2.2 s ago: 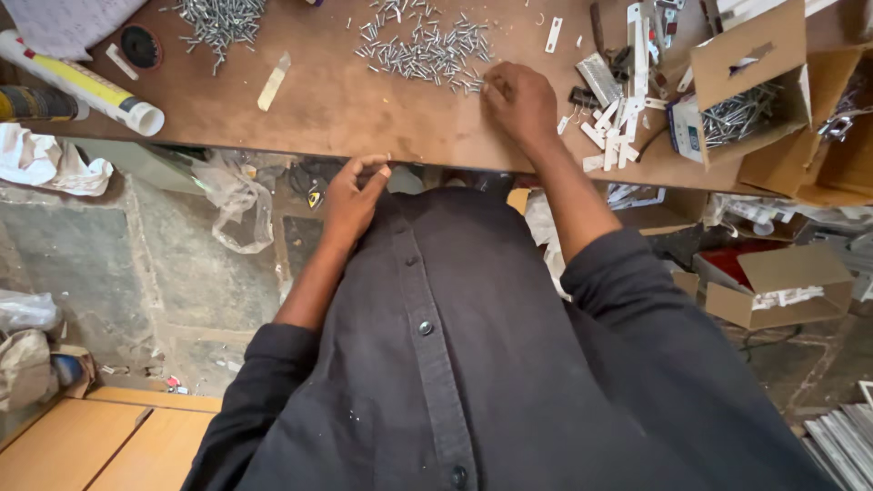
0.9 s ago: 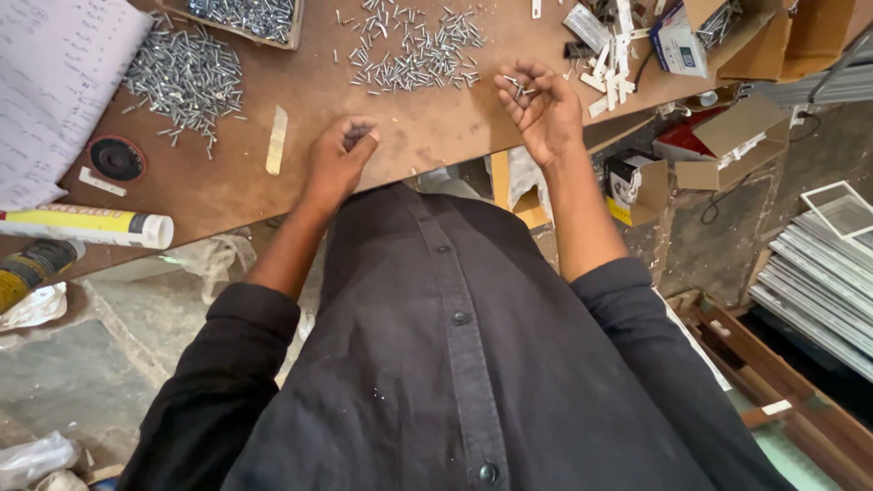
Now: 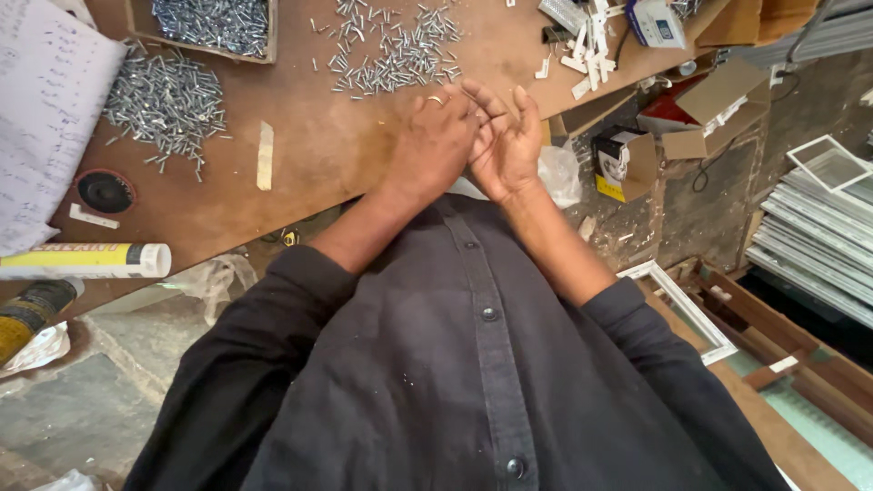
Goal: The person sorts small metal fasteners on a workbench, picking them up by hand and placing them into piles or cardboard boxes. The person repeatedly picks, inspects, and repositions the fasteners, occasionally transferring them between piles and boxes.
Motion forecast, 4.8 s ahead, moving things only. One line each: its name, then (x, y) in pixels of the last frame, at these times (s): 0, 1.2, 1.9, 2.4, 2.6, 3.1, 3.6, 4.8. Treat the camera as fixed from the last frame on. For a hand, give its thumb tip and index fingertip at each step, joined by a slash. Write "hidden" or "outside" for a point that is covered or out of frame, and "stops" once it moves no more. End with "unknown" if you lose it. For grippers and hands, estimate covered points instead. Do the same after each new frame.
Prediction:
small bunch of silver screws: (483, 120) hidden (513, 72) (501, 76) (497, 77) hidden hidden (465, 77)
left hand: (473, 133)/(473, 120) (375, 203)/(360, 182) (373, 205)/(357, 184) (372, 203)/(356, 182) (370, 208)/(354, 188) (368, 207)/(353, 187) (375, 206)/(361, 185) (401, 185)/(382, 169)
right hand: (522, 92)/(467, 88) (461, 69)/(468, 58) (523, 59)/(514, 60) (477, 68)/(476, 68) (504, 62)/(498, 60) (442, 56)/(449, 51) (457, 70)/(462, 73) (446, 50)/(445, 52)

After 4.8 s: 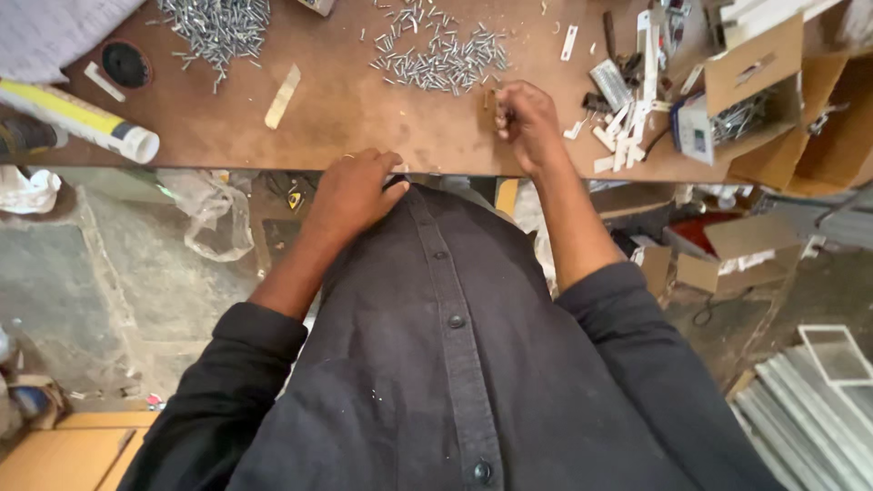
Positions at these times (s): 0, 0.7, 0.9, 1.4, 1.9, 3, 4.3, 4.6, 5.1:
small bunch of silver screws: (507, 117) (580, 42) hidden hidden hidden hidden hidden hidden hidden
left hand: (405, 187)/(395, 166) (433, 195)/(416, 167) (432, 200)/(413, 175) (410, 139)/(401, 129) (361, 16)/(364, 9) (352, 20)/(359, 11) (317, 37)/(316, 30) (310, 45)/(322, 23) (312, 35)/(348, 22)
right hand: (500, 86)/(498, 88) outside unknown

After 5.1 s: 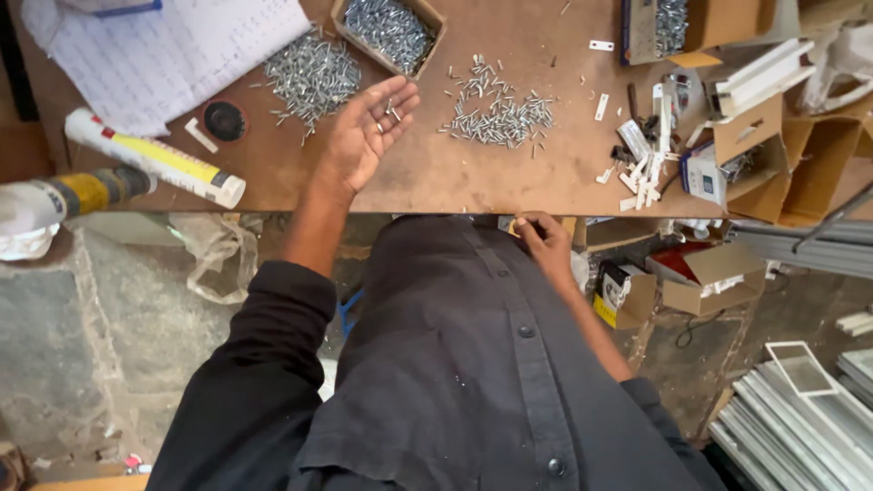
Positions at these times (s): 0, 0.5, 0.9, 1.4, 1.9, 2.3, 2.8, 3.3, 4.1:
few silver screws: (391, 110) (506, 115) (603, 118) hidden hidden hidden hidden hidden hidden
left hand: (373, 95)/(402, 84) (507, 195)/(520, 165) (444, 173)/(450, 155) (439, 180)/(441, 168) (457, 161)/(458, 145) (462, 174)/(462, 158) (439, 159)/(439, 142) (414, 176)/(406, 161) (404, 293)/(386, 283)
right hand: (520, 215)/(517, 215) (522, 158)/(498, 159) (631, 81)/(611, 88) (662, 98)/(658, 98) (552, 244)/(552, 244) (556, 226)/(553, 226) (537, 210)/(534, 210) (506, 181)/(508, 171) (452, 41)/(447, 33)

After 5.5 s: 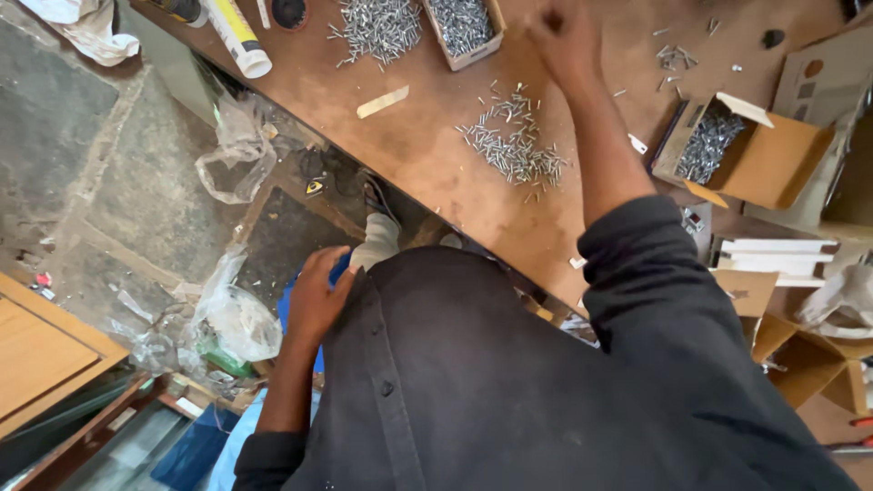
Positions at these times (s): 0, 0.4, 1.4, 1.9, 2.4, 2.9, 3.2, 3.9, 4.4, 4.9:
left hand: (353, 269)/(345, 249) (354, 280)/(346, 259) (366, 247)/(369, 235) (390, 113)/(399, 122) (387, 26)/(391, 15) (513, 120)/(507, 124) (517, 114)/(511, 119) (515, 132)/(511, 136) (512, 134)/(517, 134) (457, 159)/(457, 159)
right hand: (527, 30)/(538, 28) (521, 88)/(519, 78) (488, 151)/(479, 157) (481, 204)/(484, 196) (495, 273)/(498, 271) (475, 289)/(476, 288) (474, 317)/(475, 315) (483, 312)/(485, 312) (482, 318)/(482, 318) (483, 321)/(483, 321)

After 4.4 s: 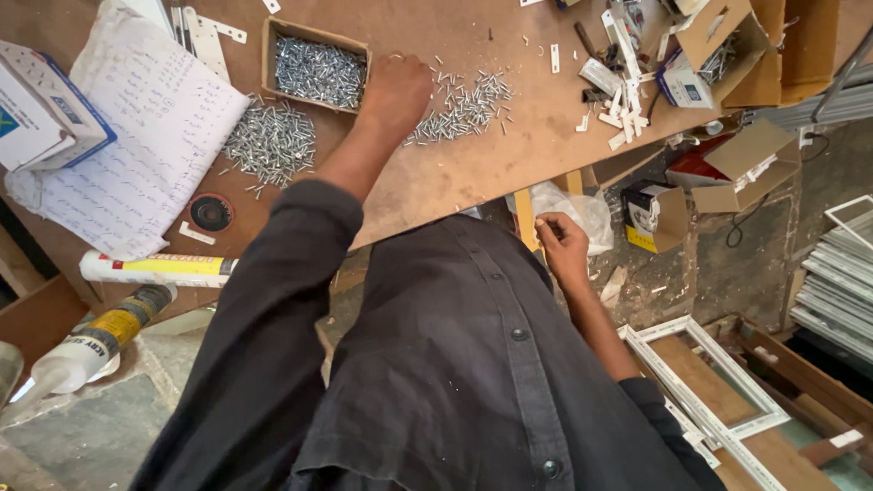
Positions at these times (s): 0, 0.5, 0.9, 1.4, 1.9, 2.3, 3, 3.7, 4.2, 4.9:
few silver screws: hidden (408, 160) (406, 142) (405, 119) (347, 123) hidden hidden hidden hidden hidden
left hand: (417, 83)/(419, 79) (406, 149)/(405, 148) (409, 113)/(404, 106) (426, 114)/(424, 112) (333, 97)/(339, 97) (338, 66)/(330, 58) (411, 249)/(403, 243) (430, 234)/(421, 227) (395, 287)/(389, 282) (380, 314)/(374, 310)
right hand: (539, 222)/(539, 222) (541, 223)/(541, 223) (543, 227)/(543, 225) (543, 231)/(544, 230) (538, 229)/(538, 228) (541, 198)/(541, 196) (472, 124)/(479, 118) (374, 124)/(366, 124) (471, 155)/(471, 152) (482, 101)/(481, 101)

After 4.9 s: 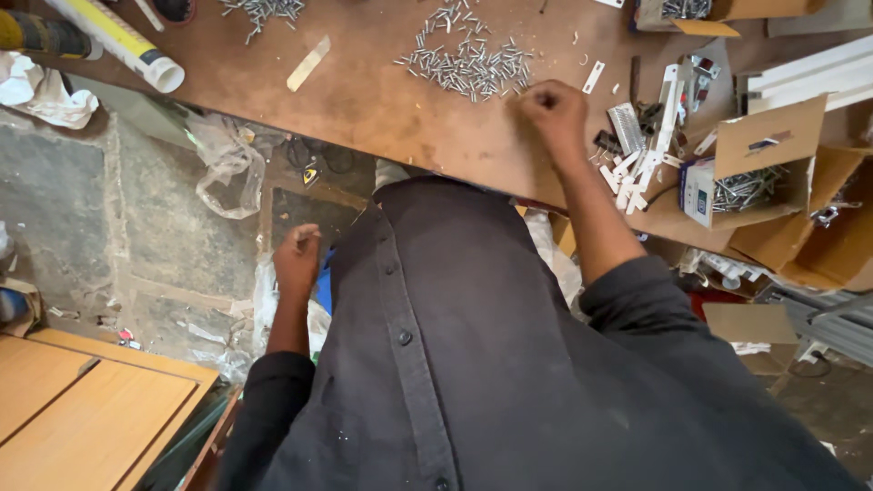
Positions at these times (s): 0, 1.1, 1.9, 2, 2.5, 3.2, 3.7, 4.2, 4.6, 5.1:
pinch of silver screws: hidden (526, 92) (541, 92) (543, 92) (552, 92) (550, 103) (548, 110) (581, 88) (571, 79) (559, 66)
left hand: (315, 235)/(313, 229) (322, 247)/(319, 241) stops
right hand: (524, 100)/(523, 100) (505, 95)/(516, 94) (522, 104)/(534, 99) (523, 101)/(533, 95) (528, 89)/(529, 89) (507, 95)/(513, 91) (546, 91)/(557, 88) (558, 88)/(560, 79) (519, 125)/(530, 119) (533, 62)/(542, 70)

